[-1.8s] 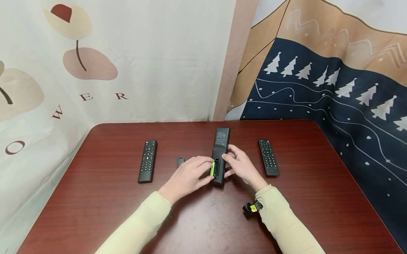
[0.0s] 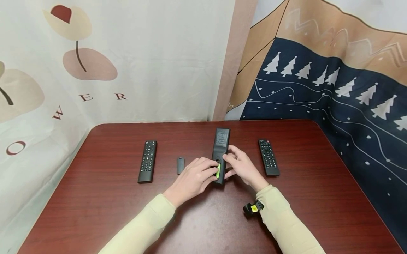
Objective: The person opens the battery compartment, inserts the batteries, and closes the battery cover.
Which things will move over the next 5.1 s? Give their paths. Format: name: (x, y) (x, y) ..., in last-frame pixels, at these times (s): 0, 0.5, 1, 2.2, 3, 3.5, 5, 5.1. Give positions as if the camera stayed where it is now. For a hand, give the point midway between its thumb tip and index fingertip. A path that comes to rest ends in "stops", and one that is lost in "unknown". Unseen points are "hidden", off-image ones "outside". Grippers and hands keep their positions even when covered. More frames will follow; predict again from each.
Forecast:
left hand: (213, 176) (212, 173) (211, 174) (209, 173) (199, 172) (196, 170) stops

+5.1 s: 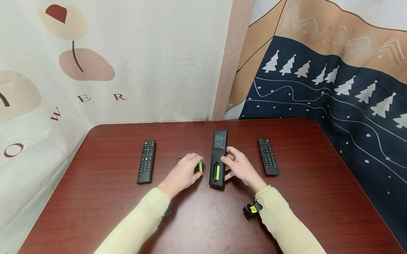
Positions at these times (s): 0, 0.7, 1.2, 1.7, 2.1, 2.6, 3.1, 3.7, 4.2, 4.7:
green battery: (200, 167) (204, 167) (207, 168) (210, 169) (212, 170) (213, 170) (213, 170) (214, 169) stops
left hand: (197, 167) (200, 167) (204, 168) (207, 169) (209, 170) (209, 169) (209, 170) stops

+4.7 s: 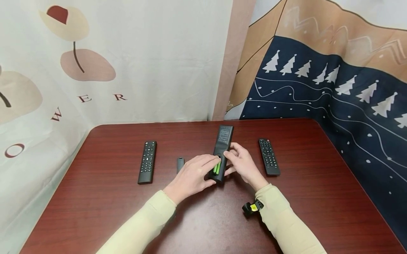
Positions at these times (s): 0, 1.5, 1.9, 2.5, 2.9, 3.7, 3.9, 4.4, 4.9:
left hand: (212, 172) (212, 170) (208, 168) (197, 166) (193, 166) (185, 168) (182, 168) (179, 166) (179, 165)

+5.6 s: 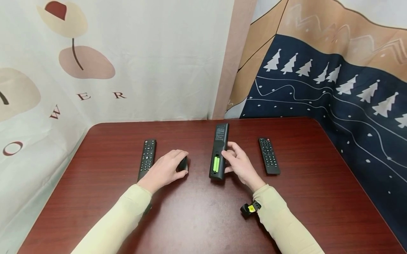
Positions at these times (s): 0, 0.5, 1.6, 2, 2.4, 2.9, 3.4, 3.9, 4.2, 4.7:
black battery cover: (183, 164) (188, 164) (202, 164) (207, 165) (211, 166) stops
left hand: (182, 163) (188, 163) (200, 164) (205, 165) (208, 166) (209, 168) stops

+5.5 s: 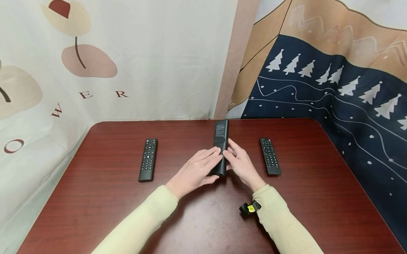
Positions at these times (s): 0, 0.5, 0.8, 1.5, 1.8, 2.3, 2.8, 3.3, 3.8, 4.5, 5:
long black remote control: (221, 147) (221, 146) (221, 146) (224, 145) (228, 145) (235, 145) (243, 146) (253, 148) (264, 149) (280, 152) (286, 155)
left hand: (213, 167) (214, 165) (213, 166) (216, 167) (214, 167) (207, 162) (200, 159) (194, 157) (188, 155) (181, 152) (180, 151)
right hand: (218, 143) (220, 142) (220, 142) (223, 142) (226, 142) (232, 142) (239, 144) (249, 146) (260, 147) (276, 150) (281, 153)

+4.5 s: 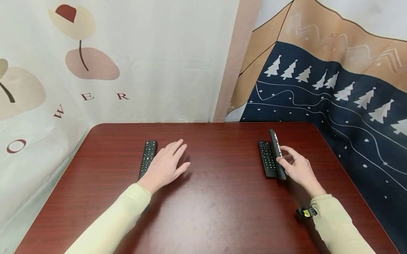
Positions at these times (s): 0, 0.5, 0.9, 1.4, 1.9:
long black remote control: (278, 155) (283, 158) (285, 160) stops
left hand: (181, 154) (179, 152) (177, 151) (173, 149) (169, 146)
right hand: (274, 152) (279, 156) (281, 157) stops

